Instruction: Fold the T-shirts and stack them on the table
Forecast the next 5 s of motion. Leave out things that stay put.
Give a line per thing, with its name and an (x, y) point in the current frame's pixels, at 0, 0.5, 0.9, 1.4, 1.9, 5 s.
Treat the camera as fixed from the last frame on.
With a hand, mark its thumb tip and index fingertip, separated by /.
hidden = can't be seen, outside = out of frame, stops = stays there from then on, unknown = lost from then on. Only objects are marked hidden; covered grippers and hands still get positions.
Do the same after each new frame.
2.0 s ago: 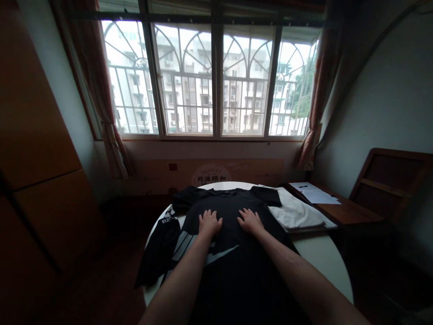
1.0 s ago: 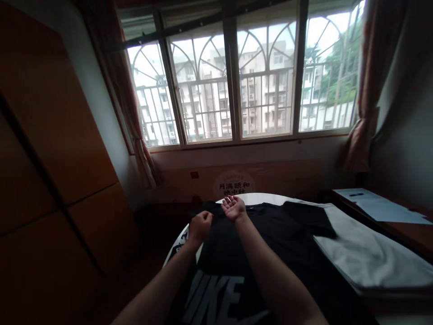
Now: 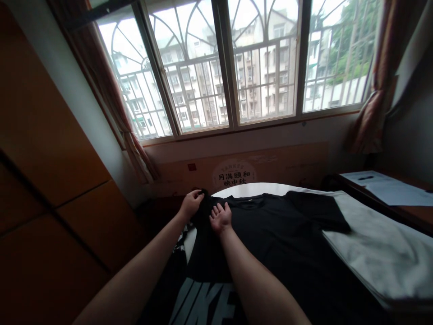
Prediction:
black Nike T-shirt: (260, 262) (258, 259) (259, 259) (262, 259) (259, 261) (244, 252)
left hand: (205, 194)/(205, 193) (204, 236)/(210, 216) (201, 238)/(215, 223) (227, 211)/(222, 202) (229, 223)/(226, 211) (303, 209)/(298, 198)
right hand: (225, 203)/(215, 201) (221, 199)/(209, 200) (245, 190)/(240, 185) (247, 199)/(244, 195) (250, 198)/(243, 195) (301, 195)/(291, 183)

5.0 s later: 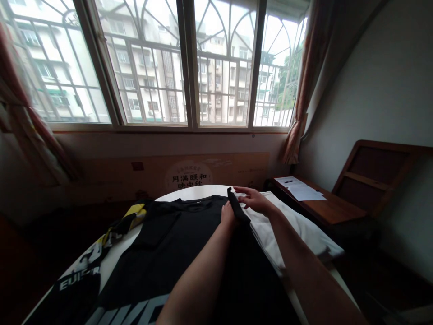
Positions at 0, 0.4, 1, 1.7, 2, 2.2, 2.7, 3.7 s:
black Nike T-shirt: (186, 264) (187, 263) (186, 264) (184, 262) (187, 261) (191, 259) (193, 260) (201, 273)
right hand: (239, 200)/(233, 188) (249, 228)/(242, 204) (251, 226)/(237, 210) (247, 226)/(236, 211) unknown

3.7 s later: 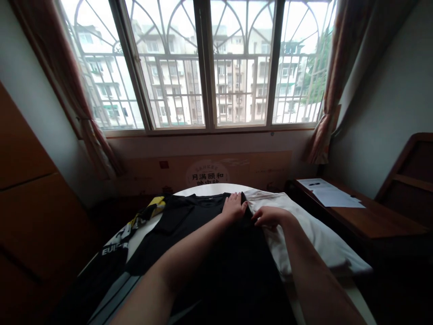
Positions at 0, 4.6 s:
black Nike T-shirt: (206, 262) (233, 282)
left hand: (247, 203)/(241, 194) outside
right hand: (259, 227)/(251, 224) outside

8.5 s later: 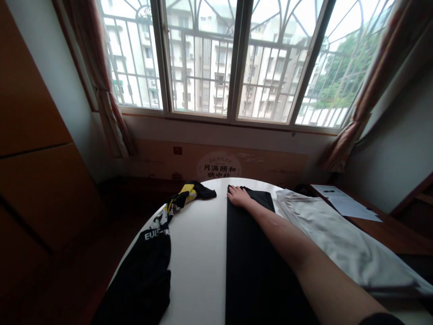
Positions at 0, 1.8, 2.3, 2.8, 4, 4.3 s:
black Nike T-shirt: (257, 257) (257, 257) (257, 257) (257, 257) (270, 285) (274, 292)
right hand: (227, 193)/(229, 187) (233, 199)/(234, 188) (226, 192)/(227, 185) (295, 249)/(285, 223) outside unknown

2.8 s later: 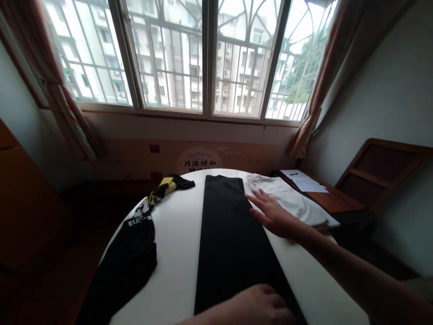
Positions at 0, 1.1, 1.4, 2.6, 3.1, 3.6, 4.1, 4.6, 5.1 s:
black Nike T-shirt: (231, 237) (237, 243) (238, 245) (246, 293) (246, 293) outside (234, 245) (232, 243) (237, 243)
right hand: (250, 212)/(245, 197) outside outside outside outside outside (258, 199)/(255, 198) (250, 199)/(247, 196) (234, 219)/(233, 207)

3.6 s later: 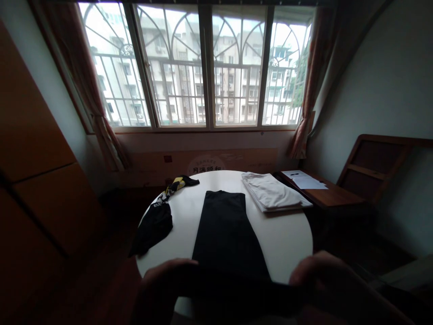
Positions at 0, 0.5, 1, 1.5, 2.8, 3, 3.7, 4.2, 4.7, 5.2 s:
black Nike T-shirt: (228, 246) (226, 221) stops
left hand: (185, 261)/(191, 263) (209, 185)/(209, 192) (210, 190)/(207, 194) (224, 217)/(222, 207) (229, 233)/(237, 225) (222, 220)/(225, 213) (222, 223)/(221, 210) (222, 225)/(219, 212) (221, 202)/(216, 195) (221, 206)/(224, 203)
right hand: (297, 291)/(286, 281) (241, 186)/(241, 186) (239, 189)/(238, 188) (226, 203)/(227, 196) (213, 190)/(212, 181) (224, 212)/(220, 200) (226, 217)/(225, 204) (227, 212)/(231, 202) (223, 201)/(226, 194) (231, 204)/(229, 192)

